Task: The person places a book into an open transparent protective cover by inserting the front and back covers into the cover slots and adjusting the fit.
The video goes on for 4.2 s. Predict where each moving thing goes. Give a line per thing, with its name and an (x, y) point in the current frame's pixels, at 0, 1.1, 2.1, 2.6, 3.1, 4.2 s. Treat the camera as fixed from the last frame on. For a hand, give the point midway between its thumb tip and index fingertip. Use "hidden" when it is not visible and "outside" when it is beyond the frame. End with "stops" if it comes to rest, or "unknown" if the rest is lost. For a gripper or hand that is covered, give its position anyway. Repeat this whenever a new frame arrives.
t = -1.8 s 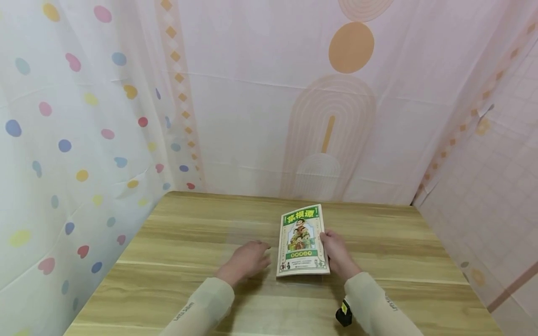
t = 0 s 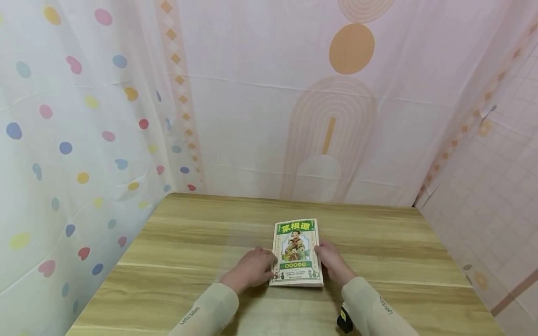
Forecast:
right hand: (302, 245) (307, 255) (309, 247) (309, 249) (311, 236) (299, 226)

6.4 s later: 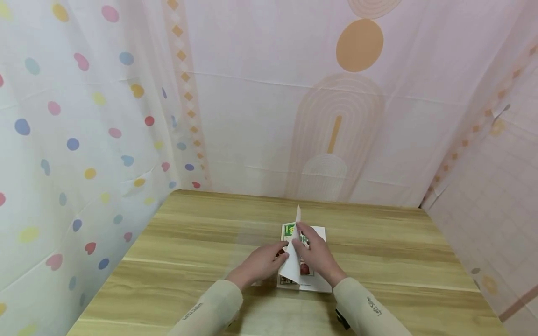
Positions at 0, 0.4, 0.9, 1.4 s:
left hand: (276, 247) (272, 250) (263, 247) (250, 247)
right hand: (282, 229) (275, 235) (270, 235) (266, 240)

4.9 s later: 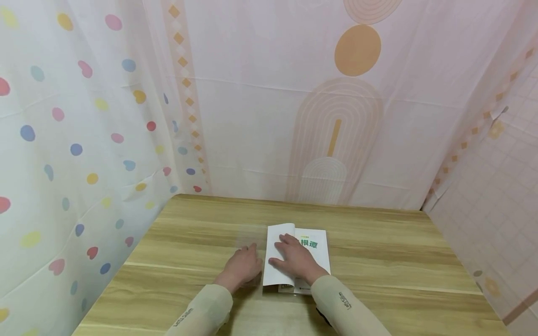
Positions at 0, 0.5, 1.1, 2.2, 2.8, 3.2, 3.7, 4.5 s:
left hand: (245, 250) (245, 252) (245, 261) (246, 260) (244, 262) (244, 262) (242, 256) (243, 257)

